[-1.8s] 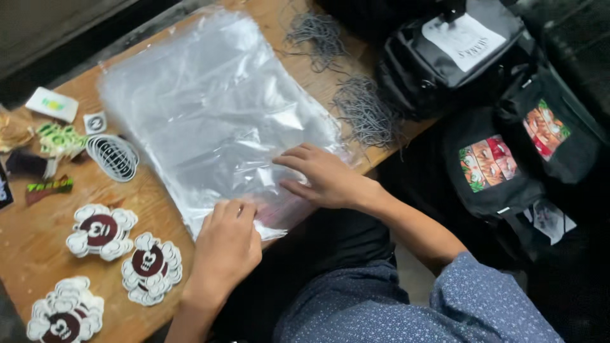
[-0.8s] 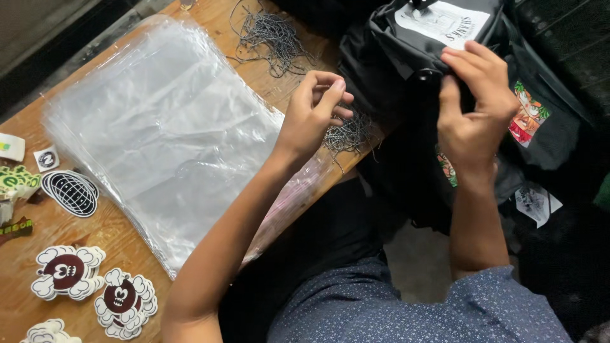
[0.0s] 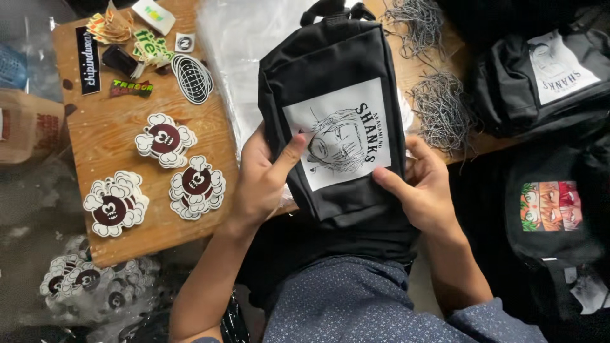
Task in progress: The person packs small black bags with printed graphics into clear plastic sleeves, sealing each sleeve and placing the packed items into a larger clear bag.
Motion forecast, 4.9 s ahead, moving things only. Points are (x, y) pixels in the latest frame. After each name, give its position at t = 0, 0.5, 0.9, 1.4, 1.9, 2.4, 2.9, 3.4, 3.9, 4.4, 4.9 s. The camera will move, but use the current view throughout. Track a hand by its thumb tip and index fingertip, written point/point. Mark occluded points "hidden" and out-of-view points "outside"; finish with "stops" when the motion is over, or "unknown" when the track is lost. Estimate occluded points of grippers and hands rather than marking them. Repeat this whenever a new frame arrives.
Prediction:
black pouch with white Shanks print: (332, 124) (341, 207) (394, 201) (412, 175) (372, 98) (327, 127) (396, 186) (416, 204) (379, 189) (346, 120) (308, 98)
clear plastic sleeve: (243, 67) (243, 67) (243, 67) (300, 96) (268, 72) (268, 72) (302, 94) (305, 97) (307, 87) (309, 93) (291, 96)
left hand: (305, 137)/(301, 124) (332, 188)/(323, 157) (297, 152)/(291, 140) (312, 144)/(309, 127) (311, 157)/(311, 119) (265, 138)/(268, 119) (300, 165)/(292, 147) (297, 151)/(289, 154) (299, 126)/(290, 133) (312, 117)/(315, 130) (322, 109)/(326, 111)
right hand: (375, 172)/(388, 143) (402, 200)/(397, 163) (445, 217)/(443, 216) (447, 194)/(463, 177) (306, 188)/(308, 107) (389, 117)/(421, 63) (439, 203)/(441, 182) (461, 221)/(459, 205) (422, 203)/(426, 193) (367, 139)/(375, 134) (345, 129)/(338, 113)

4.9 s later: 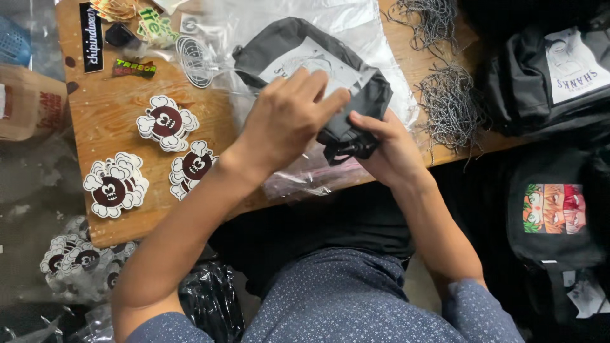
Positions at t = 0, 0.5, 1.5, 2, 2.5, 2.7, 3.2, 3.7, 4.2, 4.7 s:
black pouch with white Shanks print: (313, 84) (342, 29) (340, 50) (329, 51) stops
clear plastic sleeve: (295, 81) (326, 77) (314, 80) (308, 78) stops
thin grey string: hidden hidden hidden hidden hidden hidden hidden (475, 31) (380, 165) (280, 191)
left hand: (327, 95)/(331, 97) (319, 135)/(337, 143) (268, 157)/(279, 147) (265, 162)/(271, 147) (359, 137)/(356, 106) (422, 77)/(416, 72) (429, 50)/(431, 47) (468, 56)/(474, 58) (366, 173)/(367, 167) (253, 196)/(256, 194)
right hand: (350, 117)/(343, 101) (354, 71)/(368, 38) (342, 90)/(349, 98) (328, 155)/(354, 117) (451, 107)/(454, 109) (483, 41)/(486, 43) (476, 34)/(476, 31) (485, 19)/(501, 28) outside (317, 189)/(306, 181)

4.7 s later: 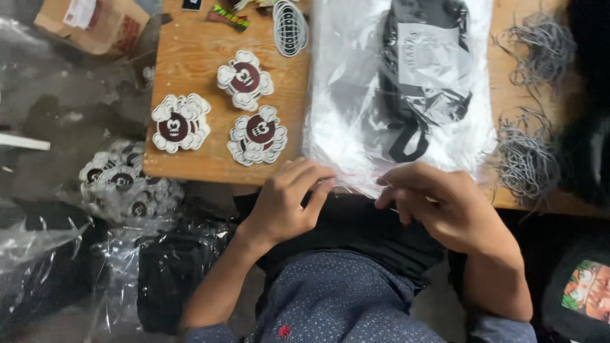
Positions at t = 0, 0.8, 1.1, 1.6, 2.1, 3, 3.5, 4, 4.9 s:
skull and crossbones hang tag: (259, 131) (257, 119) (287, 143) (418, 161) (450, 169) (443, 198) (450, 235) (437, 218) (420, 196)
thin grey string: (357, 183) (342, 171) (338, 172) (444, 179) (470, 171) (453, 225) (493, 224) (421, 185) (423, 165)
left hand: (330, 179)/(332, 177) (224, 140)/(215, 127) (297, 140)/(295, 140) (411, 165)/(414, 159) (447, 175)/(460, 167) (429, 200)/(458, 196) (455, 242)/(469, 221) (405, 181)/(420, 152) (415, 155)/(423, 148)
right hand: (397, 193)/(386, 182) (264, 116)/(274, 109) (300, 128)/(303, 123) (453, 167)/(460, 155) (474, 166)/(475, 168) (462, 194)/(459, 187) (533, 216)/(526, 210) (426, 185)/(426, 179) (426, 164)/(424, 154)

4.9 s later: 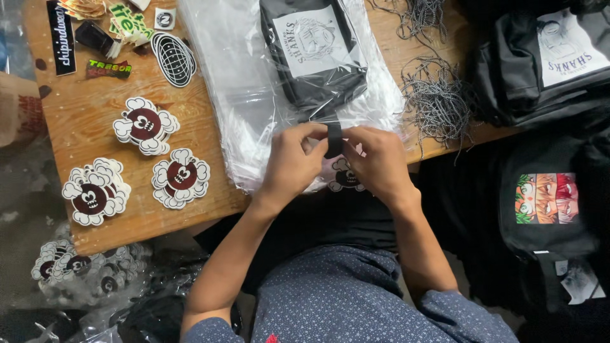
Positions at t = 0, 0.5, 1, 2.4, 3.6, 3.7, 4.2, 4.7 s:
thin grey string: (338, 148) (335, 158) (327, 161) (362, 160) (327, 166) (328, 167) (315, 165) (307, 158)
left hand: (327, 142)/(332, 132) (320, 139)/(319, 142) (313, 151)/(314, 147) (313, 150)/(312, 159) (324, 172)/(327, 170) (324, 172)/(328, 170) (313, 169)/(317, 164) (303, 164)/(308, 168)
right hand: (343, 145)/(335, 138) (350, 158)/(340, 145) (383, 162)/(371, 159) (420, 170)/(426, 172) (340, 182)/(325, 185) (342, 174)/(329, 176) (316, 163)/(318, 163) (311, 156)/(311, 159)

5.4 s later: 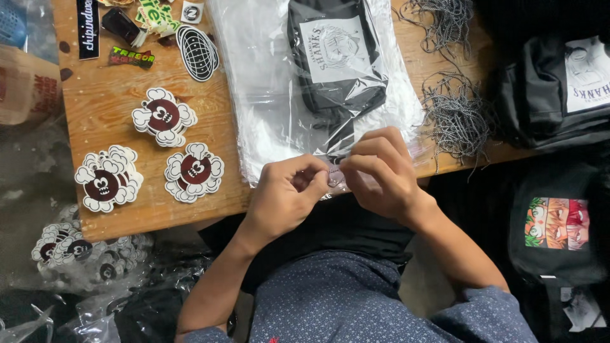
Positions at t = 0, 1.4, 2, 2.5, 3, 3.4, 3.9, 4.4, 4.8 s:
skull and crossbones hang tag: hidden hidden hidden hidden hidden hidden (349, 169) (349, 169) (347, 181)
thin grey string: (335, 168) (347, 171) (342, 169) (344, 171) (348, 170) (337, 167) (338, 158) (338, 156) (338, 161)
left hand: (328, 174)/(332, 181) (344, 178)/(350, 174) (339, 175)/(344, 176) (344, 174)/(343, 181) (346, 173)/(346, 177) (332, 170)/(336, 174) (329, 165)/(331, 171) (334, 169)/(335, 174) (330, 162)/(330, 172)
right hand: (342, 160)/(341, 164) (350, 178)/(352, 182) (347, 171)/(344, 171) (350, 171)/(346, 171) (351, 171)/(352, 173) (348, 164)/(349, 163) (350, 151)/(347, 151) (350, 145)/(351, 150) (361, 143)/(361, 133)

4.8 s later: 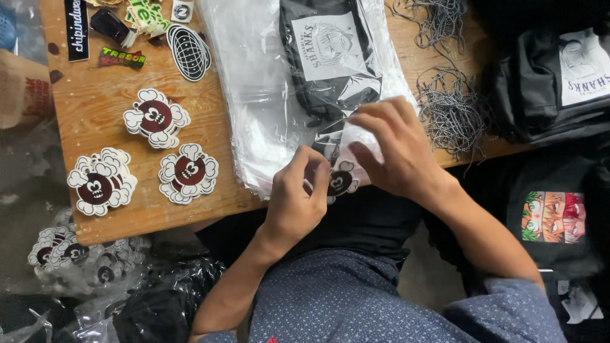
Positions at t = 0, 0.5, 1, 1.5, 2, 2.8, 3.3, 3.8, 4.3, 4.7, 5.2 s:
clear plastic sleeve: (311, 85) (311, 85) (312, 83) (311, 82) (309, 72) (309, 72) (309, 72) (309, 72) (309, 72) (309, 72) (312, 79)
skull and crossbones hang tag: (341, 180) (333, 191) (332, 157) (342, 90) stops
small black rectangular sticker: hidden hidden hidden hidden hidden (90, 16) (90, 18) (230, 83) (381, 175) (389, 185) hidden
left hand: (324, 161)/(324, 171) (328, 158)/(329, 157) (296, 128)/(304, 129) (321, 129)/(323, 129) (276, 166)/(271, 139) (68, 54)/(73, 55) (71, 61)/(75, 62) (204, 80)/(209, 88) (358, 154)/(360, 161) (336, 186)/(339, 150) (337, 132)/(329, 133)
right hand: (355, 141)/(355, 131) (342, 184)/(350, 176) (358, 178)/(358, 156) (308, 168)/(312, 127) (317, 204)/(316, 198) (129, 30)/(112, 25) (108, 18)/(112, 24) (260, 107)/(237, 83) (393, 185)/(414, 173) (400, 199)/(405, 195) (350, 182)/(348, 150)

